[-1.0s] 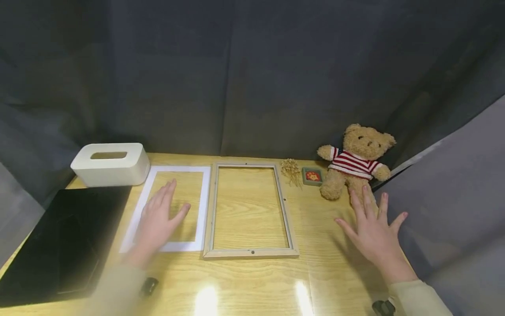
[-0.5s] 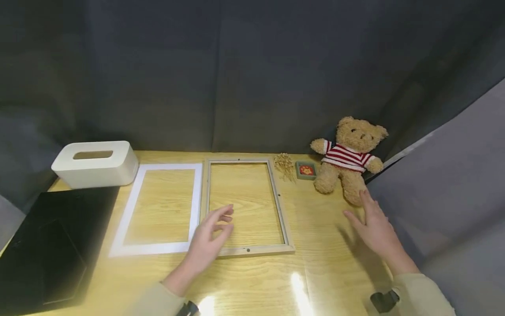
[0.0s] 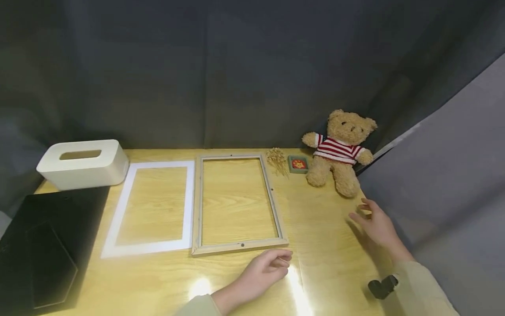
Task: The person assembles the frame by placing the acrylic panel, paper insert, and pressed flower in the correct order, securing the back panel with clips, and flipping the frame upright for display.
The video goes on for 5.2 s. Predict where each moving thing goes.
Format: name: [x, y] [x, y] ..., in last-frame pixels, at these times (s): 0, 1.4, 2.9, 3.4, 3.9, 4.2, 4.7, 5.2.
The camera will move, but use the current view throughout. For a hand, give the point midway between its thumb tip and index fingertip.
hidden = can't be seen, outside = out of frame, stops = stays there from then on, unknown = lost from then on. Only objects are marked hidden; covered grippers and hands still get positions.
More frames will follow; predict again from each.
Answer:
clear acrylic panel: [336, 228] [336, 228] [337, 236] [338, 238] [342, 241] [339, 236] [306, 213] [260, 198]
left hand: [296, 257] [296, 257] [297, 256] [298, 256] [305, 258] [307, 251] [269, 227] [232, 214]
right hand: [360, 203] [366, 217] [364, 219] [366, 220] [378, 223] [377, 214] [340, 193] [300, 181]

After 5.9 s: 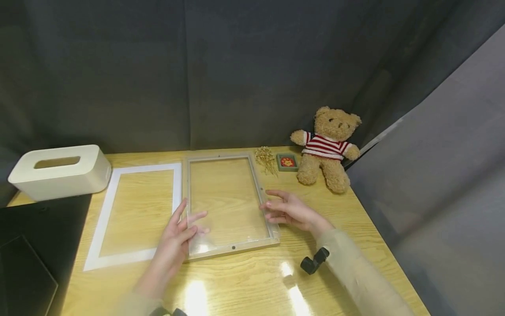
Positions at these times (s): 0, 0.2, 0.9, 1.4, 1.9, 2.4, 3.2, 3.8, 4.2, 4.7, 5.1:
left hand: [200, 212] [201, 212] [202, 208] [193, 209] [187, 215] [191, 220] [191, 219] [191, 221] [191, 223] [181, 221] [147, 219]
right hand: [274, 196] [274, 199] [272, 193] [271, 191] [271, 193] [269, 195] [268, 197] [273, 200] [276, 210] [276, 223] [275, 224]

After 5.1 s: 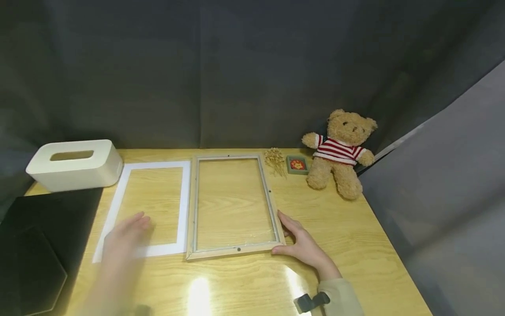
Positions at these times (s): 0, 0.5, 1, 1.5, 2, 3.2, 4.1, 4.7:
white paper mat insert: [148, 208] [148, 208] [148, 208] [148, 208] [149, 206] [147, 199] [146, 195] [149, 188]
left hand: [154, 216] [123, 211] [115, 218] [115, 219] [114, 218] [116, 212] [116, 204] [115, 208]

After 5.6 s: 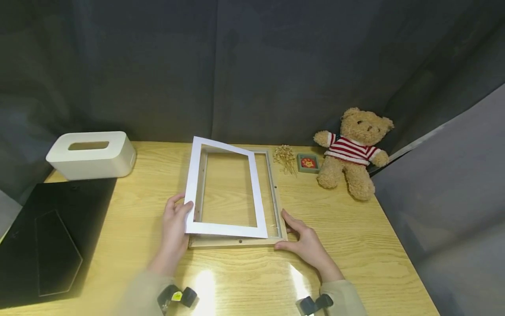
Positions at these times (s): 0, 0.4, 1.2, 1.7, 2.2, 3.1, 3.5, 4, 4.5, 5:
white paper mat insert: [226, 186] [234, 188] [236, 190] stops
left hand: [198, 197] [208, 198] [209, 204] [209, 207] [206, 206] [201, 216] stops
right hand: [285, 226] [283, 226] [281, 225] [282, 225] [281, 225] [287, 218] [301, 173] [294, 164] stops

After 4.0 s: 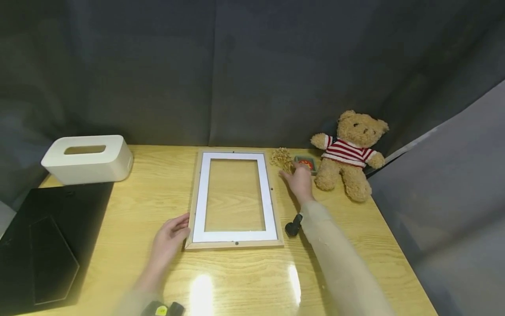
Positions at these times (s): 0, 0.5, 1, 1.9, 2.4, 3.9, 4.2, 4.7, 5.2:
dried pressed flower sprig: [282, 158] [281, 159] [281, 158] [280, 159] [280, 160] [281, 148] [260, 154] [233, 177] [229, 184]
right hand: [292, 166] [289, 168] [291, 168] [294, 170] [295, 166] [295, 165] [278, 172] [252, 190] [247, 193]

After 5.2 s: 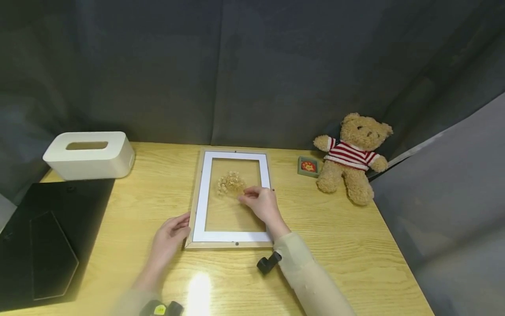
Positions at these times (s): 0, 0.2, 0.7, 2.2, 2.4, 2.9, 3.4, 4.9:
black back panel with stand: [49, 238] [49, 238] [49, 238] [49, 238] [49, 238] [49, 238] [48, 239] [70, 223]
left hand: [200, 218] [200, 219] [200, 218] [156, 209] [124, 210] [46, 234] [51, 239] [82, 224]
right hand: [249, 194] [247, 198] [261, 201] [284, 228] unknown

